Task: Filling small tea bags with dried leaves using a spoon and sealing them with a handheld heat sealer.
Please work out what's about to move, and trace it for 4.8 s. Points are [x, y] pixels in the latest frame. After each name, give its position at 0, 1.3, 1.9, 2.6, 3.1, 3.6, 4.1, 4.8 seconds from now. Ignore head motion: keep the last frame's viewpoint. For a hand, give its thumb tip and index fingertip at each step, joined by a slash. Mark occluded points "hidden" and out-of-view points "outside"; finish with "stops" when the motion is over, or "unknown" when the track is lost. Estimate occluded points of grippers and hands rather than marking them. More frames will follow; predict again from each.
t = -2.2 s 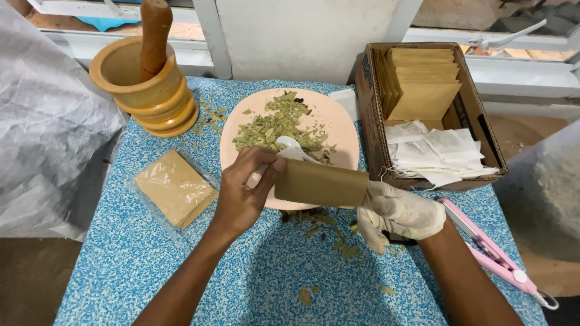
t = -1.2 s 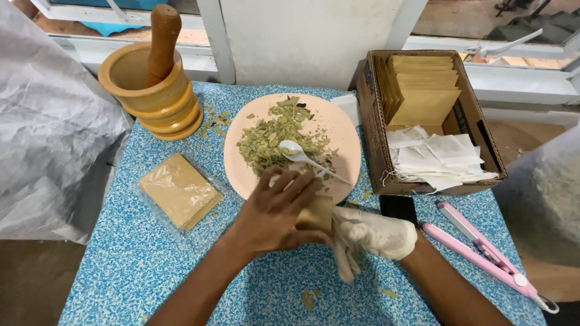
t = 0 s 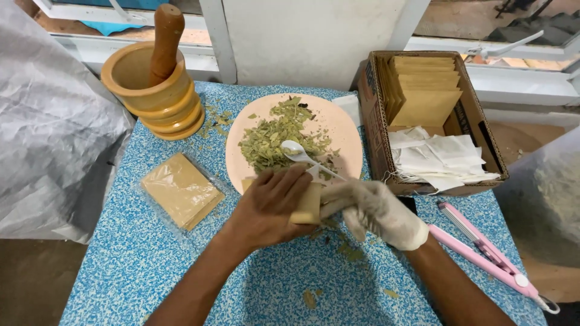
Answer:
brown paper pouch: [299, 203] [292, 187] [291, 185] [291, 184] [294, 186] [294, 187] [297, 191] [300, 193]
filled white tea bag: hidden [352, 160] [337, 171] [334, 175] [333, 180] [335, 184] [334, 190] [334, 195]
left hand: [319, 223]/[310, 181] [320, 199]/[296, 164] [319, 192]/[291, 164] [313, 196]/[287, 158] [316, 199]/[294, 158] [317, 203]/[295, 159] [322, 209]/[302, 165] [324, 216]/[308, 166]
right hand: [352, 190]/[320, 196] [352, 171]/[360, 164] [334, 188]/[341, 173] [329, 192]/[338, 176] [320, 198]/[328, 175] [326, 196]/[330, 179] [327, 197]/[330, 179] [323, 200]/[324, 187]

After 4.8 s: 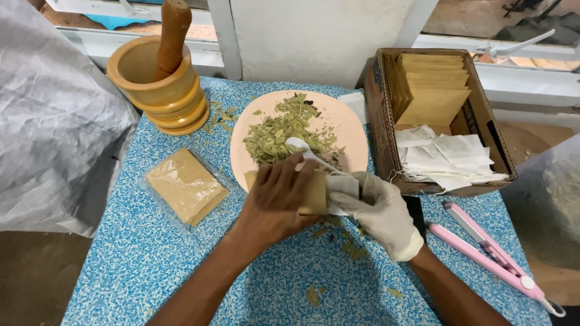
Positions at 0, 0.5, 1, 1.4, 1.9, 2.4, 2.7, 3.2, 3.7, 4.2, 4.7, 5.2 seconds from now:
brown paper pouch: [306, 191] [304, 195] [310, 208] [315, 212] [317, 214] [319, 218] [321, 218] [321, 213] [324, 218] [323, 216] [307, 197] [309, 181]
filled white tea bag: [340, 193] [337, 197] [341, 219] [340, 231] hidden hidden hidden hidden hidden hidden hidden hidden
left hand: [330, 214]/[315, 164] [324, 227]/[317, 168] [330, 245]/[329, 182] [333, 252]/[334, 188] [334, 254]/[336, 189] [336, 257]/[336, 190] [331, 255]/[335, 190] [333, 249]/[334, 187] [334, 251]/[334, 195] [335, 250]/[333, 192] [326, 226]/[316, 167] [326, 203]/[305, 155]
right hand: [329, 198]/[330, 185] [366, 211]/[354, 153] [355, 231]/[346, 209] [346, 233]/[332, 220] [346, 239]/[332, 229] [340, 253]/[335, 245] [343, 221]/[321, 209] [352, 224]/[320, 217] [353, 221]/[333, 175] [350, 214]/[345, 172] [352, 197]/[341, 178] [326, 195]/[327, 186]

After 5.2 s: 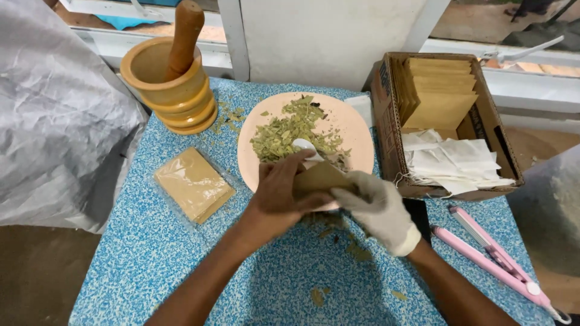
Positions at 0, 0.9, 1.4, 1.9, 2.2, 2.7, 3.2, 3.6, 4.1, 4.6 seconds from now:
brown paper pouch: [315, 182] [333, 199] [331, 207] [330, 213] [324, 208] [327, 195] [347, 193] [396, 159] [431, 144] [395, 171]
left hand: [332, 204]/[312, 156] [331, 177]/[328, 186] [323, 181]/[319, 194] [319, 173]/[322, 181] [313, 170]/[318, 176] [316, 171]/[318, 175] [325, 191]/[326, 189] [399, 144]/[388, 147] [409, 127]/[391, 132] [383, 155]/[385, 143]
right hand: [333, 196]/[333, 187] [334, 193]/[338, 183] [335, 183]/[338, 179] [336, 185]/[339, 184] [341, 188]/[343, 189] [343, 180]/[343, 171] [366, 182]/[372, 150] [414, 148]/[397, 143] [447, 140]/[442, 127] [414, 157]/[405, 158]

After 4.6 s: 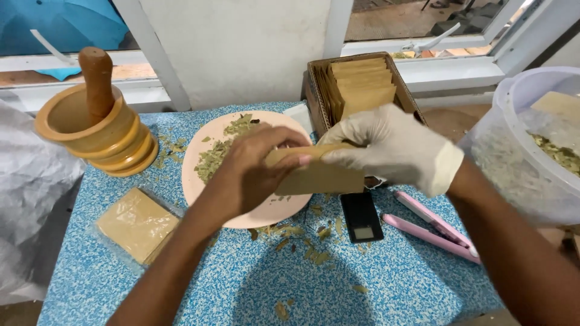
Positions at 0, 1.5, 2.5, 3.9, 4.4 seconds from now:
brown paper pouch: [317, 172] [271, 220] [262, 216] [274, 229] [275, 228]
pink handheld heat sealer: [434, 229] [427, 229] [300, 187] [307, 204] [306, 203]
left hand: [302, 160]/[304, 147] [261, 205]/[264, 205] [258, 200]/[259, 189] [270, 216]/[271, 203] [269, 215]/[270, 201]
right hand: [330, 155]/[325, 158] [413, 245]/[422, 198] [292, 204]/[281, 162] [301, 222]/[299, 190] [296, 221]/[297, 191]

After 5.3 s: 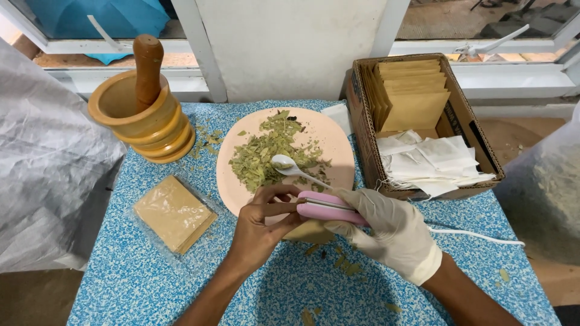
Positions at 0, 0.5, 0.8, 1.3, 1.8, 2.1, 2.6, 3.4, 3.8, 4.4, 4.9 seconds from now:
pink handheld heat sealer: [343, 210] [343, 210] [343, 211] [344, 213] [346, 209] [348, 207] [355, 202] [349, 203] [350, 204] [345, 208] [350, 205]
left hand: [304, 218]/[307, 204] [303, 218]/[306, 205] [303, 218]/[307, 205] [306, 216]/[308, 207] [316, 224]/[313, 215] [315, 221]/[308, 224] [298, 209]/[300, 207] [293, 210]/[291, 210] [310, 217]/[307, 210] [309, 215]/[317, 210] [307, 213]/[308, 221]
right hand: [331, 227]/[331, 192] [331, 226]/[334, 194] [332, 226]/[332, 198] [333, 224]/[336, 203] [343, 222]/[337, 192] [338, 215]/[337, 196] [340, 213]/[336, 188] [336, 213]/[334, 194] stops

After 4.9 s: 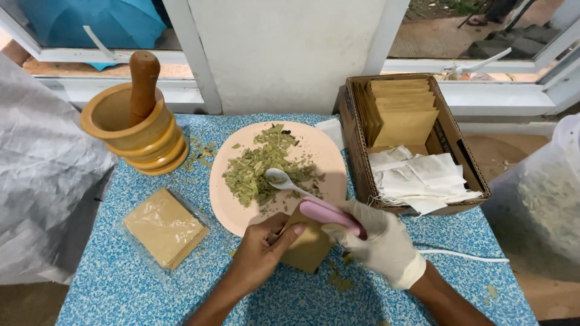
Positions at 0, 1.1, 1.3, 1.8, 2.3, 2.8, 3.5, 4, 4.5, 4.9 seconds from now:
left hand: [300, 229]/[301, 237] [287, 225]/[287, 219] [288, 224]/[288, 220] [285, 225]/[286, 221] [286, 224]/[288, 229] [287, 226]/[287, 223] [286, 227]/[287, 228] [286, 225]/[286, 224] [287, 224]/[288, 228] [287, 224]/[288, 229]
right hand: [327, 232]/[323, 209] [331, 230]/[327, 210] [330, 230]/[328, 209] [330, 236]/[326, 209] [330, 233]/[325, 207] [332, 230]/[334, 205] [336, 225]/[340, 198] [331, 233]/[329, 210] [329, 233]/[329, 211] [330, 229]/[329, 205]

